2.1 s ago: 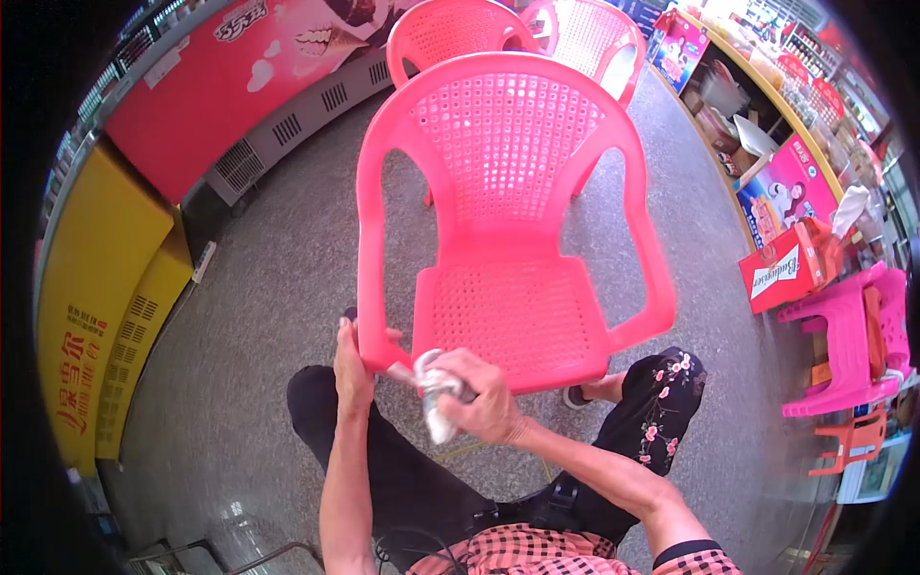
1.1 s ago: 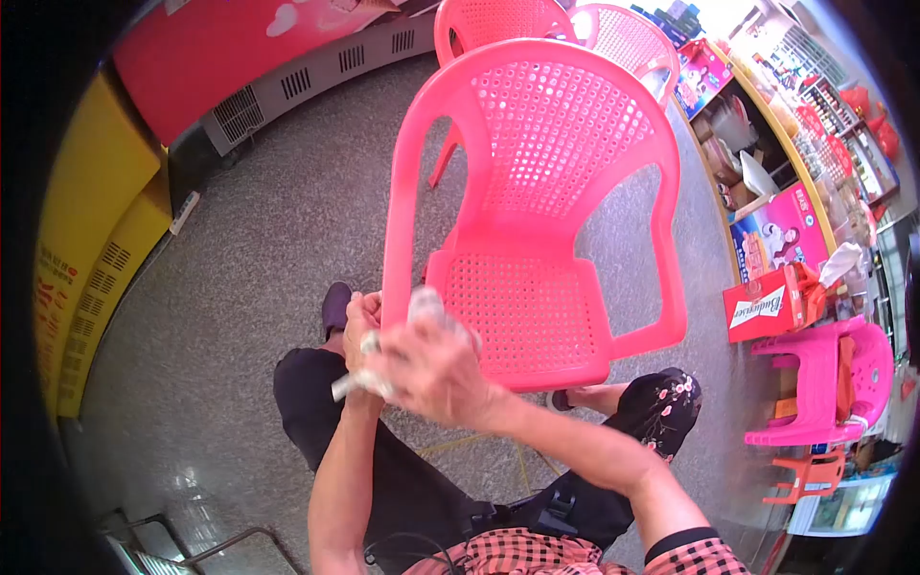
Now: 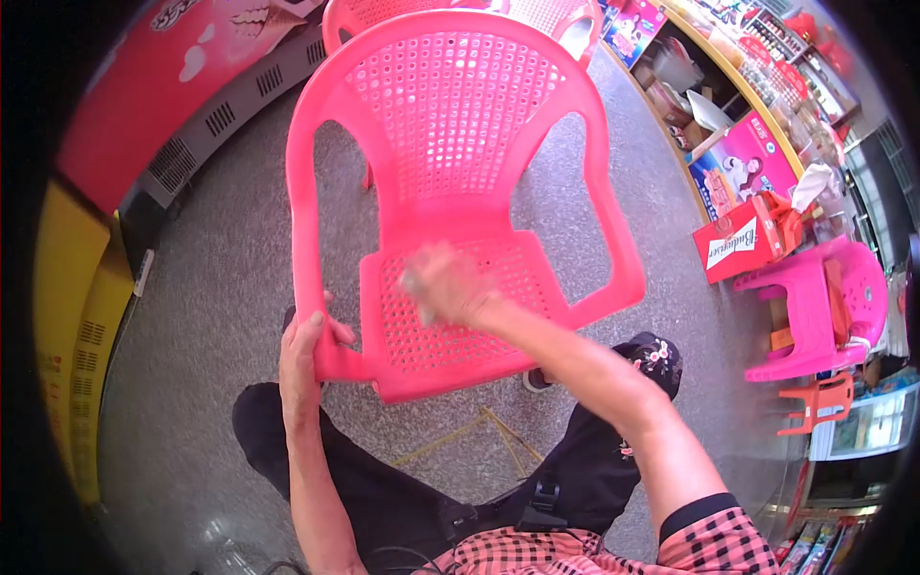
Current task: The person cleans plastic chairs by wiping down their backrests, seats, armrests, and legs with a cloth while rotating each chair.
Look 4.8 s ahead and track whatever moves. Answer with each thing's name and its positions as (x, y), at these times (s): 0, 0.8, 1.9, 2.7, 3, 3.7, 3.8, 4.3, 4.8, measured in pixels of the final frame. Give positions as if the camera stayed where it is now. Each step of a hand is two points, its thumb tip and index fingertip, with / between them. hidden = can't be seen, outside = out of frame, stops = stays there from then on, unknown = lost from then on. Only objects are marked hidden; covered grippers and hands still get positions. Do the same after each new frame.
pink plastic armchair: (446, 223) (449, 228) (469, 233) (474, 220) (469, 216) (462, 208) (458, 209) (448, 207) (426, 199)
grey-white cleaning cloth: (420, 290) (450, 368) (508, 381) (540, 367) (562, 337) (612, 239) (609, 244) (508, 244) (474, 216)
left hand: (315, 312)/(327, 296) (311, 313)/(338, 311) (315, 310)/(339, 313) (312, 306)/(338, 309) (315, 303)/(340, 307) (314, 303)/(339, 306) (315, 304)/(340, 307) (316, 309)/(342, 311) (321, 306)/(349, 308)
right hand: (416, 290)/(413, 271) (462, 370)/(466, 345) (518, 343)/(512, 354) (556, 337)/(554, 344) (584, 314)/(577, 321) (623, 214)/(632, 203) (608, 225)/(618, 209) (512, 251)/(528, 218) (461, 209)/(480, 194)

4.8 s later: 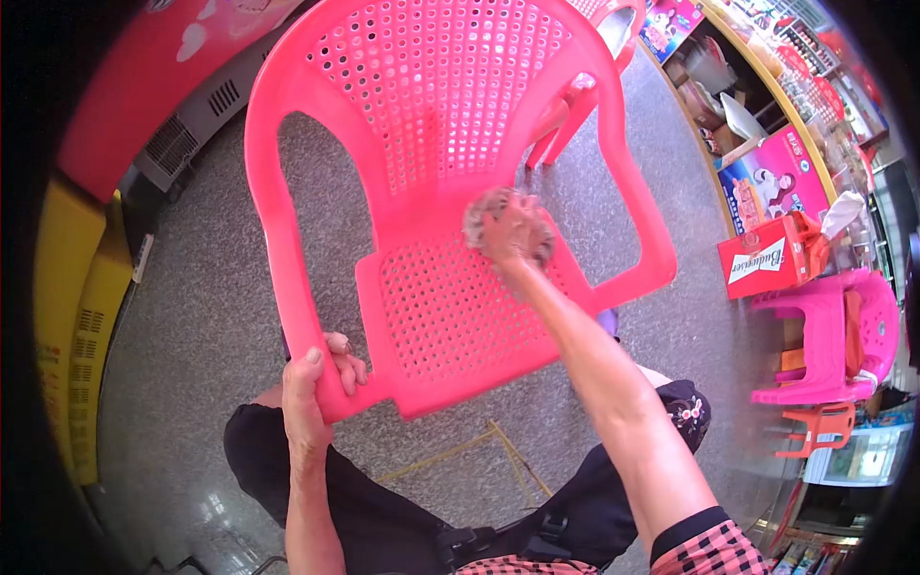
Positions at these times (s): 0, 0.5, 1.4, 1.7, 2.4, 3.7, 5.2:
pink plastic armchair: (443, 216) (442, 225) (482, 234) (476, 237) (479, 231) (490, 228) (474, 215)
grey-white cleaning cloth: (496, 223) (385, 347) (402, 420) (547, 378) (452, 366) (421, 365) (384, 274)
left hand: (311, 350)/(346, 346) (310, 346)/(344, 342) (337, 340)/(368, 339) (338, 339)/(369, 338) (341, 337)/(372, 334) (337, 339)/(369, 337) (346, 340)/(376, 337)
right hand: (482, 214)/(505, 198) (376, 357)/(374, 330) (420, 438)/(415, 415) (555, 372)/(555, 355) (477, 334)/(486, 315) (415, 384)/(423, 364) (390, 277)/(397, 261)

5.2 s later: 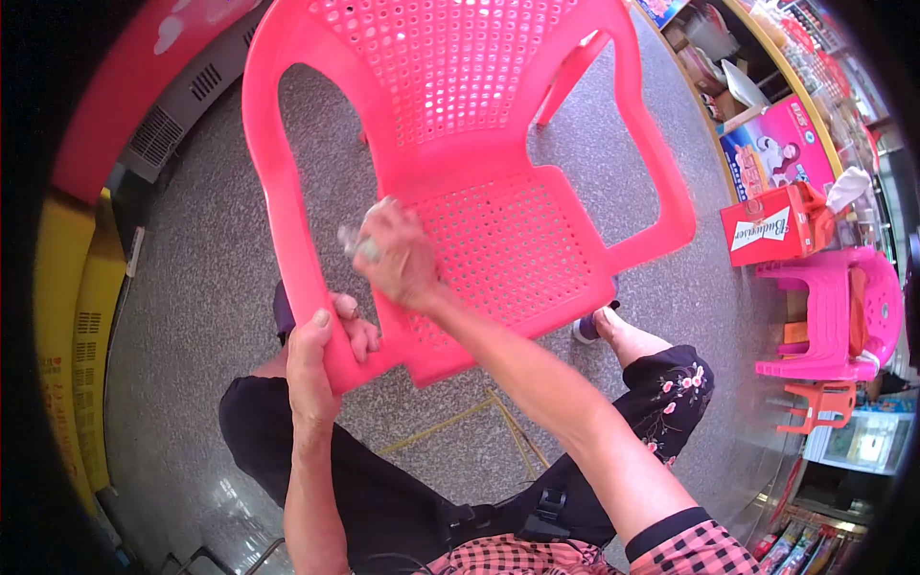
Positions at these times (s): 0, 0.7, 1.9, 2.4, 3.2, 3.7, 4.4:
pink plastic armchair: (454, 170) (463, 178) (448, 180) (474, 183) (480, 204) (474, 201) (410, 250)
grey-white cleaning cloth: (367, 240) (503, 292) (407, 308) (538, 307) (513, 367) stops
left hand: (320, 312)/(353, 307) (319, 306)/(349, 308) (318, 304)/(353, 305) (320, 302)/(352, 308) (409, 404)/(434, 390) (324, 371)/(345, 323) (375, 462)/(371, 455)
right hand: (372, 243)/(379, 225) (484, 299)/(504, 288) (408, 324)/(411, 302) (522, 309)/(539, 301) (513, 366)/(522, 350) (526, 357)/(531, 345) (530, 355)/(530, 344)

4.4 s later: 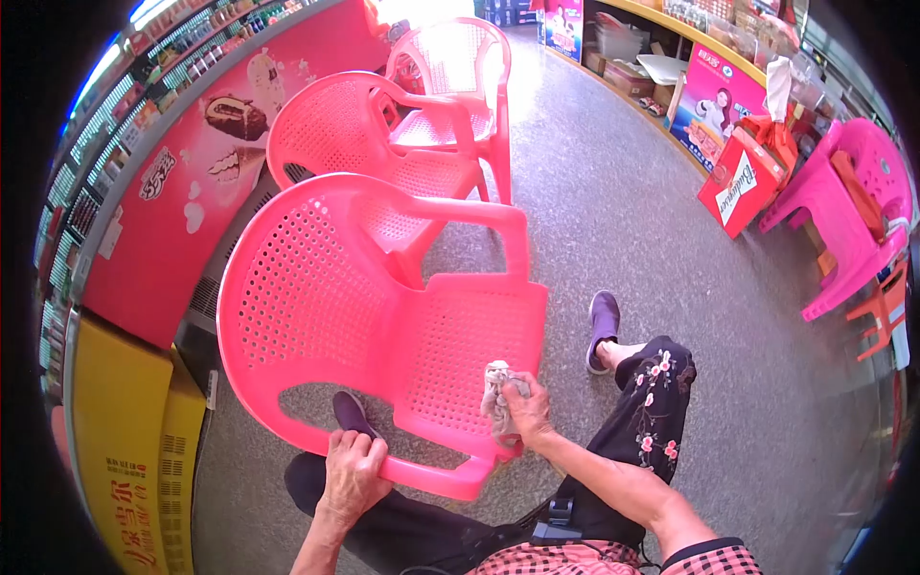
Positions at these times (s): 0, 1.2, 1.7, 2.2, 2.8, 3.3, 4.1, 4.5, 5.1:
pink plastic armchair: (385, 333) (366, 315) (329, 281) (330, 294) (330, 302) (341, 283) (357, 282) stops
grey-white cleaning cloth: (499, 395) (502, 403) (448, 337) (480, 286) (386, 249) (517, 370) (494, 341) (518, 368) (518, 374)
left hand: (387, 466)/(380, 455) (342, 399)/(333, 390) (297, 333)/(290, 327) (320, 305)/(310, 308) (324, 289)/(317, 287) (325, 275)/(318, 276) (322, 274)/(313, 280) (329, 275)/(320, 281) (326, 273)/(321, 278)
right hand: (502, 385)/(505, 379) (508, 380)/(496, 384) (449, 313)/(453, 318) (475, 265)/(469, 273) (364, 244)/(357, 228) (499, 375)/(504, 358) (495, 367)/(500, 358) (510, 374)/(522, 355) (510, 380)/(513, 367)

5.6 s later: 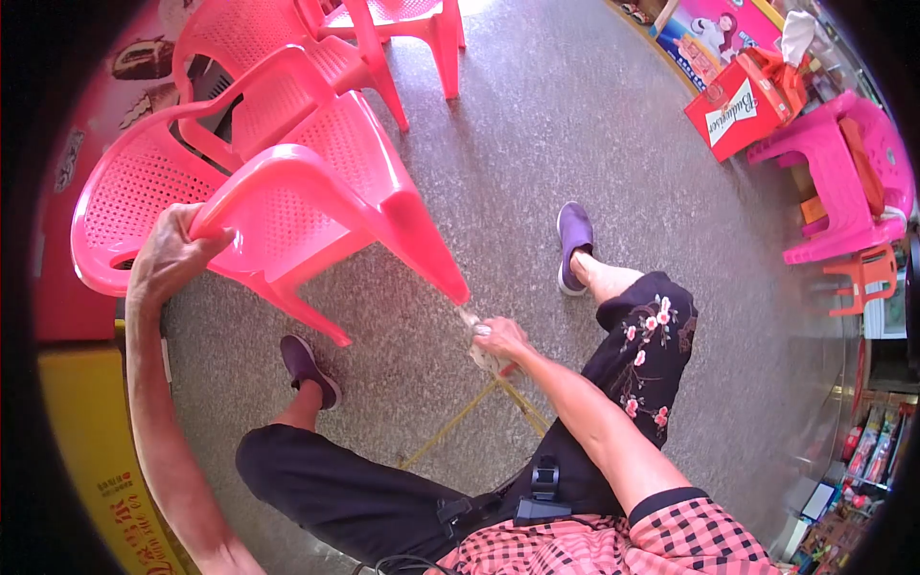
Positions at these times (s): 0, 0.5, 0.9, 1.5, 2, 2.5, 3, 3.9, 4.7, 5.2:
pink plastic armchair: (247, 223) (228, 234) (216, 206) (260, 218) (236, 230) (228, 265) (211, 250) (237, 228) (244, 258) (246, 238)
grey-white cleaning cloth: (482, 342) (432, 208) (436, 237) (439, 271) (402, 318) (421, 250) (394, 165) (289, 408) (415, 342) (374, 260)
left hand: (226, 234)/(219, 244) (224, 245)/(219, 251) (249, 246)/(246, 245) (383, 270)/(348, 244) (218, 348)/(212, 312) (235, 367)/(235, 346) (115, 307)/(109, 334) (186, 287)/(150, 303) (247, 353)/(220, 326) (249, 355)/(230, 333)
right hand: (475, 338)/(476, 324) (419, 179)/(412, 175) (425, 230)/(422, 223) (469, 225)/(442, 226) (410, 265)/(396, 264) (446, 178)/(410, 190) (429, 90)/(390, 110) (303, 314)/(268, 321) (391, 318)/(385, 308) (375, 278)/(368, 258)

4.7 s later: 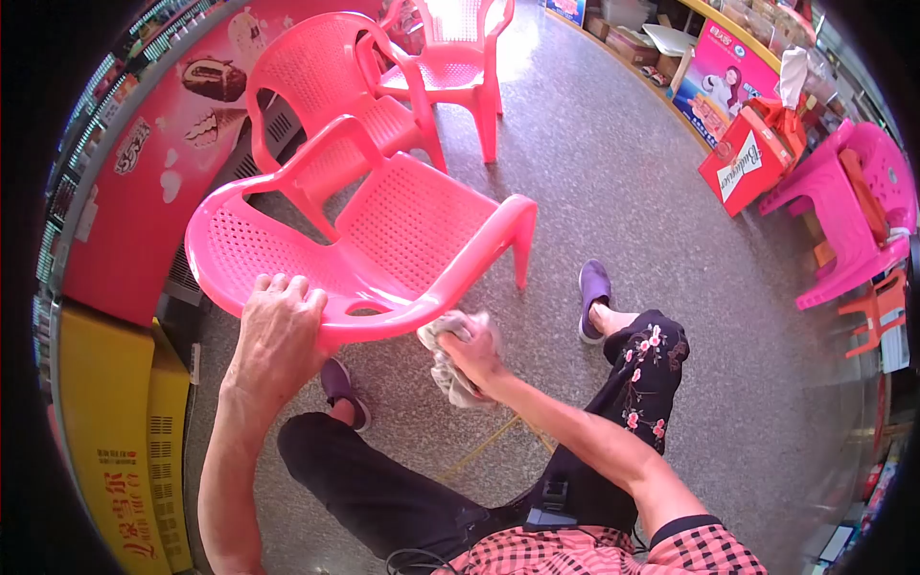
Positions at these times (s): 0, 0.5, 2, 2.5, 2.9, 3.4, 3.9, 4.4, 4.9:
pink plastic armchair: (342, 264) (344, 252) (377, 243) (378, 248) (368, 256) (377, 241) (354, 233) (357, 268) (328, 225)
grey-white cleaning cloth: (454, 356) (425, 292) (467, 312) (473, 285) (447, 371) (424, 280) (453, 327) (426, 319) (393, 241)
left hand: (331, 333)/(313, 310) (332, 336)/(321, 316) (345, 312)/(329, 299) (348, 305)/(333, 293) (343, 311)/(340, 298) (303, 211)/(303, 202) (294, 190)/(288, 189) (248, 165)/(251, 157) (247, 80)/(246, 99)
right hand: (437, 335)/(433, 328) (424, 307)/(420, 290) (475, 285)/(470, 280) (465, 275)/(475, 263) (443, 352)/(438, 343) (423, 277)/(417, 255) (443, 327)/(440, 304) (412, 314)/(411, 285) (376, 268)/(379, 230)

